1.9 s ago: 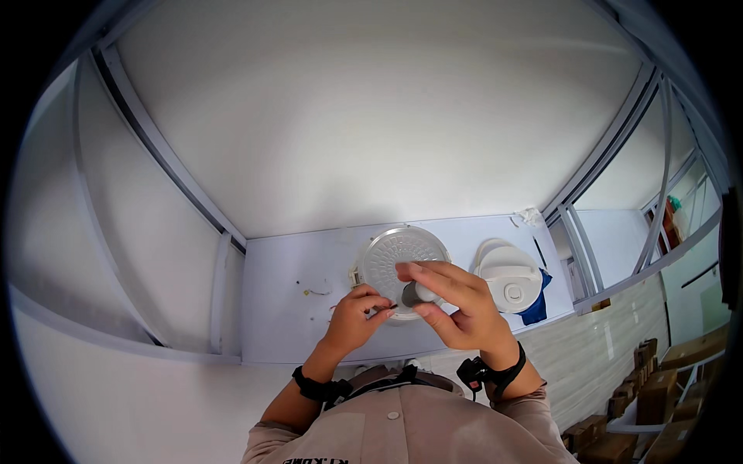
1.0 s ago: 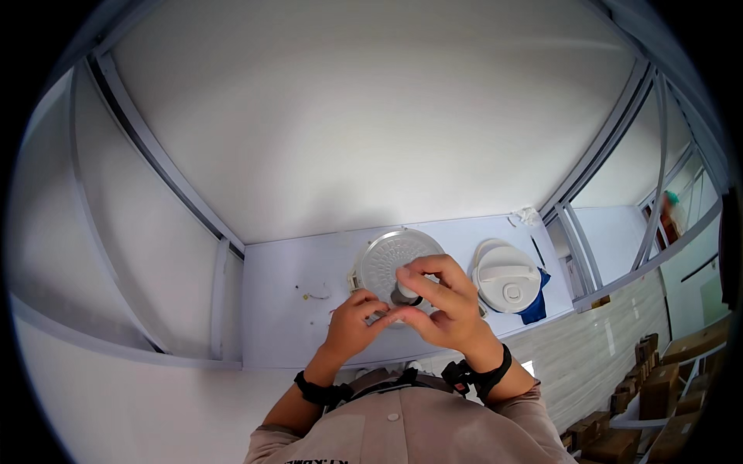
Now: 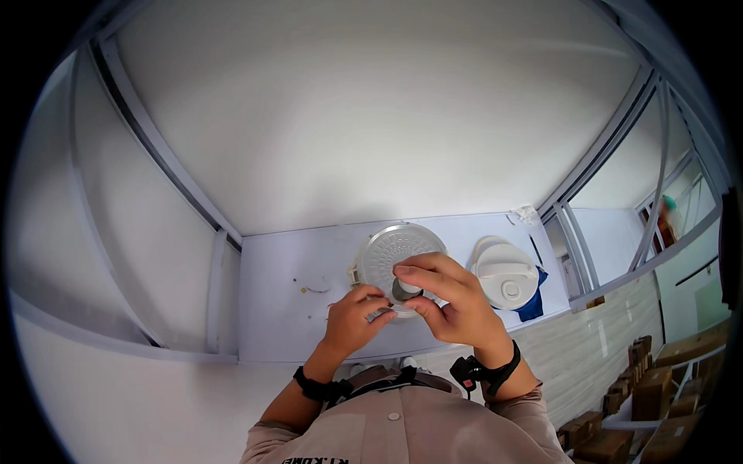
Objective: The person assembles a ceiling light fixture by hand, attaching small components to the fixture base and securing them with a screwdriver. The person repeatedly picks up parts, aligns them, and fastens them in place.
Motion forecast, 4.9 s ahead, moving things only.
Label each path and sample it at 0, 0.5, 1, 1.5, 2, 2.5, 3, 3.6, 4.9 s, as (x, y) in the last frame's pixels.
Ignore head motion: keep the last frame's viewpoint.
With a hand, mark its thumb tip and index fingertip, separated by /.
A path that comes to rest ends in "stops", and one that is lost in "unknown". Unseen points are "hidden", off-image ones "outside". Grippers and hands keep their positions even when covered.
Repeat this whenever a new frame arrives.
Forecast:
grey-handled screwdriver: (403, 290) (416, 289) (417, 286) (417, 285) (410, 300) (421, 285) (420, 278) (420, 281) (427, 282)
right hand: (409, 299)/(395, 270) (397, 302)/(419, 269) (406, 302)/(414, 257) (397, 303)/(417, 266) (403, 326)/(407, 286) (404, 303)/(431, 265) (413, 295)/(423, 250) (415, 290)/(425, 248) (428, 292)/(438, 242)

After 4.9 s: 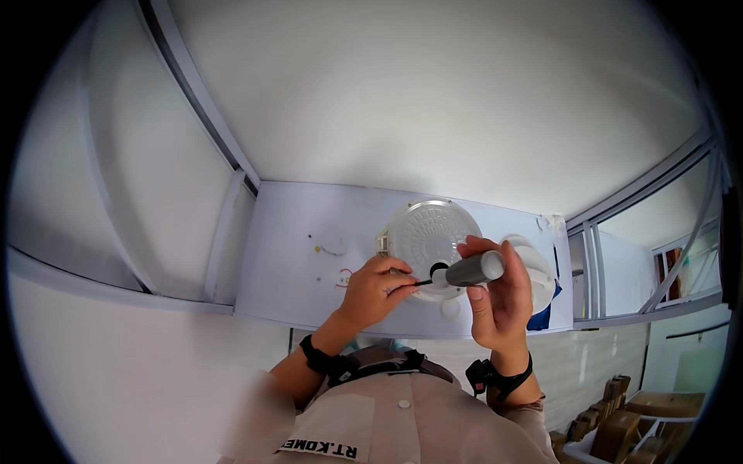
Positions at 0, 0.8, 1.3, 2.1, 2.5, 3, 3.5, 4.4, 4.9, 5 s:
grey-handled screwdriver: (460, 274) (434, 260) (528, 294) (466, 286) (450, 288) (480, 294) (461, 280) (469, 274) (489, 291) (487, 291)
left hand: (412, 290)/(415, 280) (412, 285)/(403, 278) (397, 272)/(393, 267) (336, 297)/(337, 291) (337, 294)/(339, 289) (336, 291)/(336, 285) (365, 286)/(364, 282) (405, 299)/(404, 295) (459, 308)/(461, 299) (459, 307)/(459, 299)
right hand: (466, 289)/(495, 240) (440, 283)/(449, 227) (521, 279)/(547, 248) (449, 278)/(464, 262) (434, 284)/(453, 258) (469, 294)/(477, 275) (455, 284)/(461, 271) (449, 274)/(456, 261) (472, 300)/(480, 280) (469, 300)/(478, 280)

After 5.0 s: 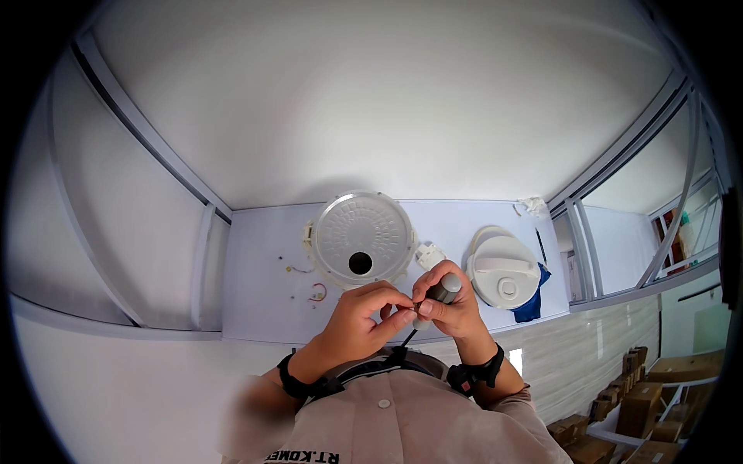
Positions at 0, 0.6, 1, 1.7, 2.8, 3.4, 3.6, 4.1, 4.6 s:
grey-handled screwdriver: (439, 295) (413, 301) (394, 312) (424, 296) (443, 306) (433, 304) (418, 287) (435, 288) (488, 301)
left hand: (410, 314)/(408, 306) (380, 312)/(379, 310) (365, 329)/(366, 326) (321, 309)/(321, 304) (316, 277)/(311, 272) (334, 267)/(314, 232) (336, 270)/(315, 232) (337, 276)/(316, 237) (373, 276)/(367, 266)
right hand: (420, 306)/(429, 284) (384, 313)/(391, 295) (376, 324)/(375, 303) (401, 295)/(405, 281) (426, 301)/(430, 288) (411, 297)/(420, 286) (396, 280)/(413, 263) (414, 279)/(425, 267) (473, 292)/(476, 285)

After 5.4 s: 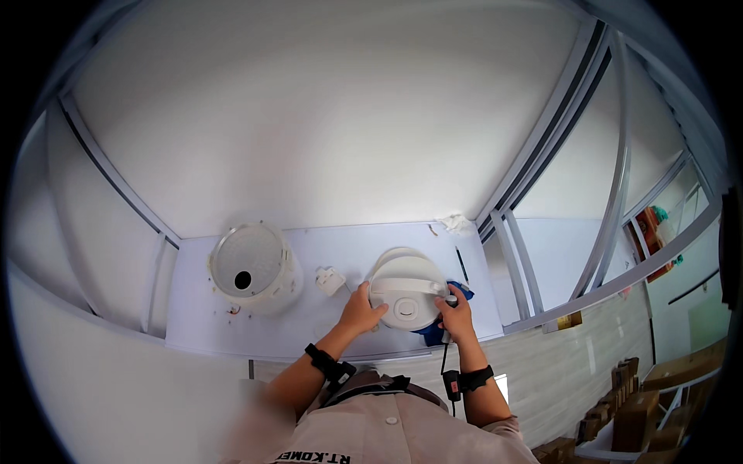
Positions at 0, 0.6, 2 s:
grey-handled screwdriver: (450, 303) (463, 303) (333, 275)
round white lid with handle: (407, 292) (417, 282) (273, 262)
left hand: (386, 305)/(368, 285) (385, 293)/(377, 270) (227, 273)/(225, 259)
right hand: (434, 298)/(446, 287) (445, 298)/(455, 279) (311, 271)/(327, 242)

